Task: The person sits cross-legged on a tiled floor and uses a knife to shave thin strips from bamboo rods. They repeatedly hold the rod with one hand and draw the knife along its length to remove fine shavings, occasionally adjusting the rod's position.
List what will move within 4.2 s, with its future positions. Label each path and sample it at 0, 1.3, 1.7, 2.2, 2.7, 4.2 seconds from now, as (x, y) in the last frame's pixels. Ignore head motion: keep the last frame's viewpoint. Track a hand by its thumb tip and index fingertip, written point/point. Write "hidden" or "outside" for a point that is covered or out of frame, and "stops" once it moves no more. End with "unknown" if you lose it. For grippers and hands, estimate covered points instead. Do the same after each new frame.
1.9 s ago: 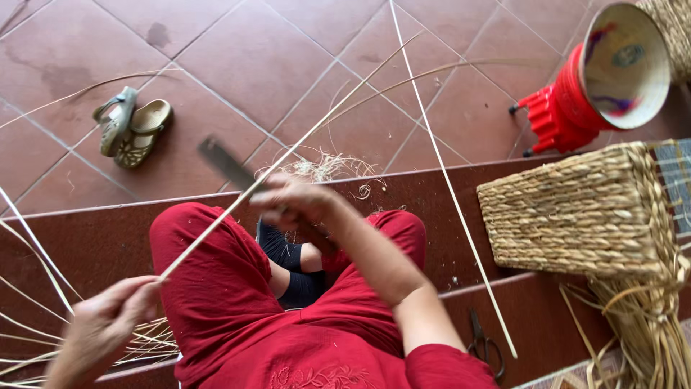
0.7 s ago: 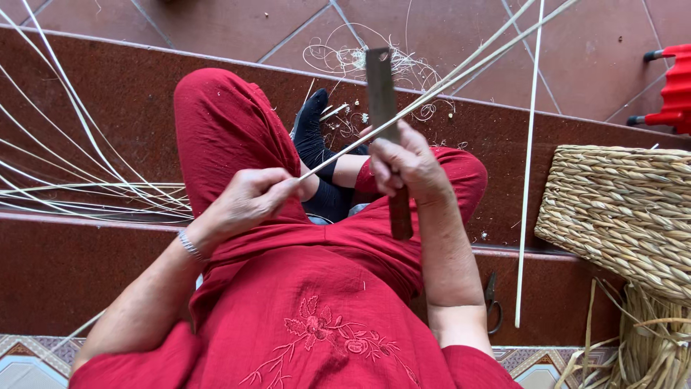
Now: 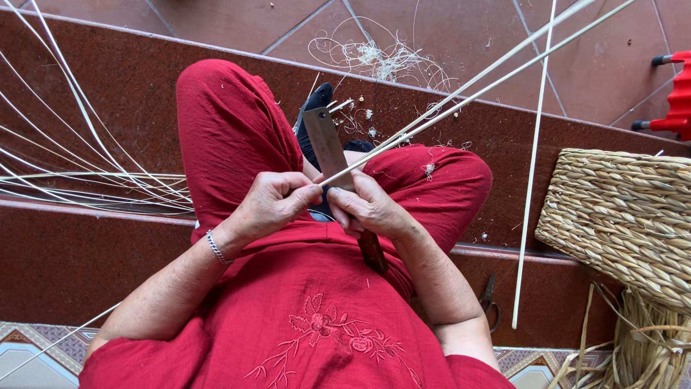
wooden-handled knife: (343, 186) (358, 178) (365, 178) (340, 192) (364, 177) (360, 169)
long thin bamboo strip: (362, 161) (362, 151) (362, 154) (363, 151) (362, 150) (344, 147)
long thin bamboo strip: (486, 91) (503, 66) (501, 81) (491, 67) (498, 82) (486, 71)
left hand: (316, 189)/(319, 198) (309, 185)/(310, 201) (285, 197)/(281, 212) (317, 179)/(311, 200) (280, 195)/(276, 212) (262, 193)/(266, 204)
right hand: (332, 191)/(316, 185) (347, 175)/(343, 172) (351, 175)/(344, 172) (328, 189)/(323, 189) (351, 171)/(343, 166) (348, 160)/(343, 154)

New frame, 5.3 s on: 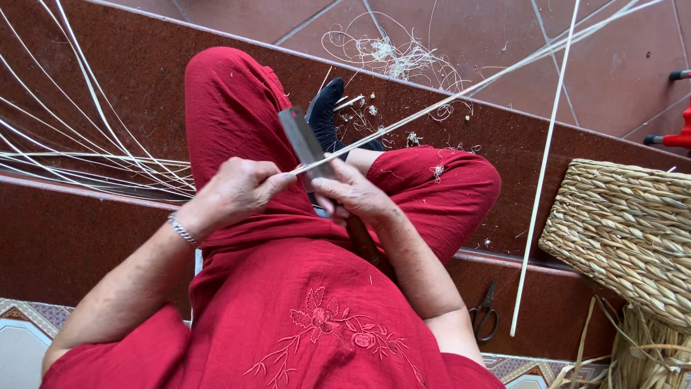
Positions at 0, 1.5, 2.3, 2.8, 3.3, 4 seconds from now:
wooden-handled knife: (329, 186) (386, 173) (407, 168) (370, 183) (395, 165) (373, 165)
long thin bamboo strip: (351, 148) (386, 14) (387, 113) (394, 130) (370, 140) (389, 125)
long thin bamboo strip: (507, 70) (472, 44) (400, 22) stops
left hand: (294, 175)/(282, 183) (251, 43)/(252, 41) (292, 133)/(296, 128) (321, 159)/(327, 155) (283, 169)/(290, 170) (277, 167)/(283, 158)
right hand: (315, 181)/(306, 165) (408, 146)/(364, 149) (406, 149)/(405, 150) (364, 162)/(353, 142) (397, 148)/(391, 134) (372, 147)/(369, 138)

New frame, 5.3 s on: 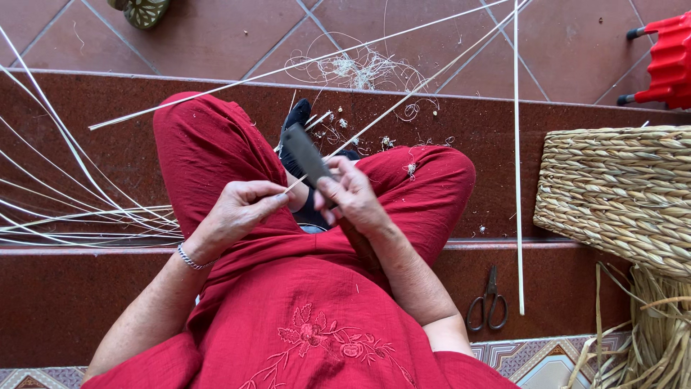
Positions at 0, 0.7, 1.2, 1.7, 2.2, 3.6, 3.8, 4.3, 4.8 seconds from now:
wooden-handled knife: (331, 197) (336, 191) (349, 183) (346, 191) (343, 191) (344, 185) (356, 180) (361, 172) (326, 193)
long thin bamboo strip: (335, 152) (342, 152) (322, 165) (320, 171) (316, 172) (320, 163) (323, 164) (321, 160) (329, 152)
left hand: (283, 199)/(292, 196) (279, 204)/(288, 205) (298, 184)/(296, 172) (273, 145)/(254, 109) (289, 196)/(292, 198) (274, 199)/(279, 195) (257, 209)/(263, 205) (225, 224)/(232, 217) (293, 185)/(297, 182)
right hand: (322, 179)/(319, 168) (330, 174)/(327, 166) (346, 165)/(345, 150) (339, 174)/(337, 159) (335, 174)/(334, 163) (339, 166)/(337, 156) (351, 159)/(350, 149) (358, 150)/(357, 141) (317, 177)/(317, 167)

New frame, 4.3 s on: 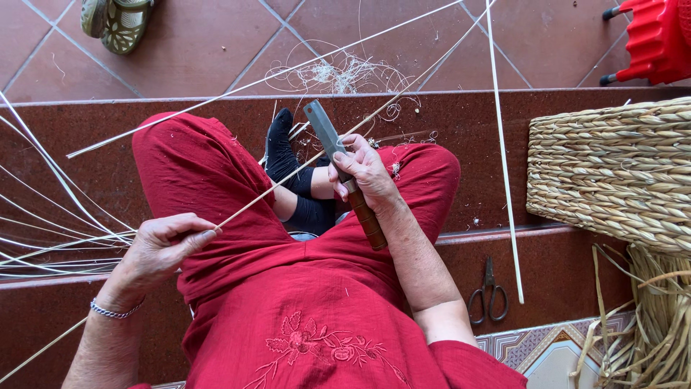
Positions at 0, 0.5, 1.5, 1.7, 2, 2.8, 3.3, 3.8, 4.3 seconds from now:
wooden-handled knife: (344, 174) (311, 199) (331, 191) (336, 188) (348, 176) (341, 183) (363, 166) (321, 202) (335, 190)
long thin bamboo strip: (302, 166) (311, 158) (303, 178) (303, 178) (301, 176) (309, 173) (306, 170) (317, 163) (305, 178)
left hand: (212, 238)/(219, 231) (277, 194)/(281, 191) (264, 215)/(266, 206) (258, 218)/(261, 209) (236, 226)/(240, 216) (272, 204)/(275, 197) (233, 224)/(235, 213) (278, 196)/(282, 188) (275, 206)/(277, 197)
right hand: (339, 153)/(338, 144) (300, 184)/(300, 174) (322, 172)/(321, 166) (328, 166)/(326, 163) (343, 155)/(345, 153) (333, 161)/(333, 160) (358, 142)/(358, 140) (313, 184)/(309, 173) (328, 171)/(326, 164)

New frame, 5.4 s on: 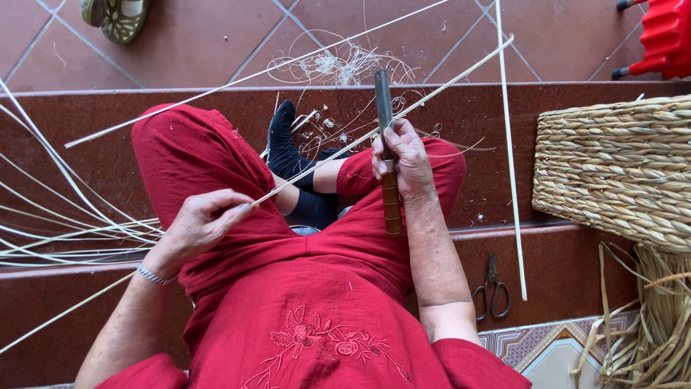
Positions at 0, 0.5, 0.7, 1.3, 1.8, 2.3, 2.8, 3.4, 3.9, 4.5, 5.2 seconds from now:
wooden-handled knife: (388, 152) (384, 153) (356, 165) (337, 181) (347, 177) (370, 164) (337, 186) (364, 165) (341, 181) (363, 168) (382, 157)
left hand: (247, 210)/(255, 206) (282, 172)/(284, 175) (277, 140)/(280, 143) (308, 176)/(311, 175) (295, 192)/(295, 194) (263, 205)/(267, 202) (292, 186)/(295, 183) (266, 206)/(269, 201) (291, 192)/(297, 190) (285, 197)/(291, 192) (249, 214)/(250, 206)
right hand: (391, 129)/(388, 125) (386, 132)/(382, 127) (352, 152)/(354, 146) (331, 166)/(331, 159) (344, 161)/(345, 152) (370, 142)/(369, 138) (330, 168)/(329, 162) (364, 146)/(364, 140) (335, 165)/(335, 157) (362, 150)/(361, 141) (385, 134)/(382, 130)

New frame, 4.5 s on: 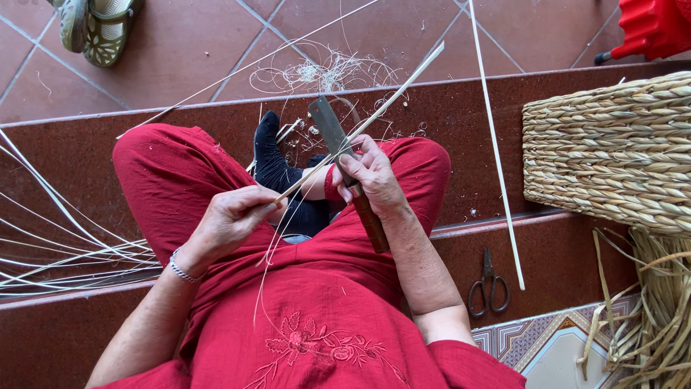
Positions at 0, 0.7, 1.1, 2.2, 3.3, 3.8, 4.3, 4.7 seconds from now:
wooden-handled knife: (349, 174) (367, 161) (380, 155) (356, 191) (353, 181) (331, 203) (358, 179) (379, 164)
long thin bamboo strip: (297, 185) (285, 188) (280, 187) (280, 172) (290, 200) (301, 195) (293, 204) (285, 209)
left hand: (273, 208)/(279, 203) (239, 228)/(240, 220) (220, 234)/(223, 225) (259, 198)/(262, 192) (264, 227)/(267, 220) (293, 211)/(301, 202) (265, 231)/(268, 223) (245, 244)/(249, 238)
right hand: (346, 157)/(345, 147) (367, 139)/(365, 135) (381, 134)/(382, 130) (350, 172)/(337, 150) (349, 165)/(347, 156) (322, 189)/(318, 177) (356, 163)/(355, 155) (378, 147)/(377, 136)

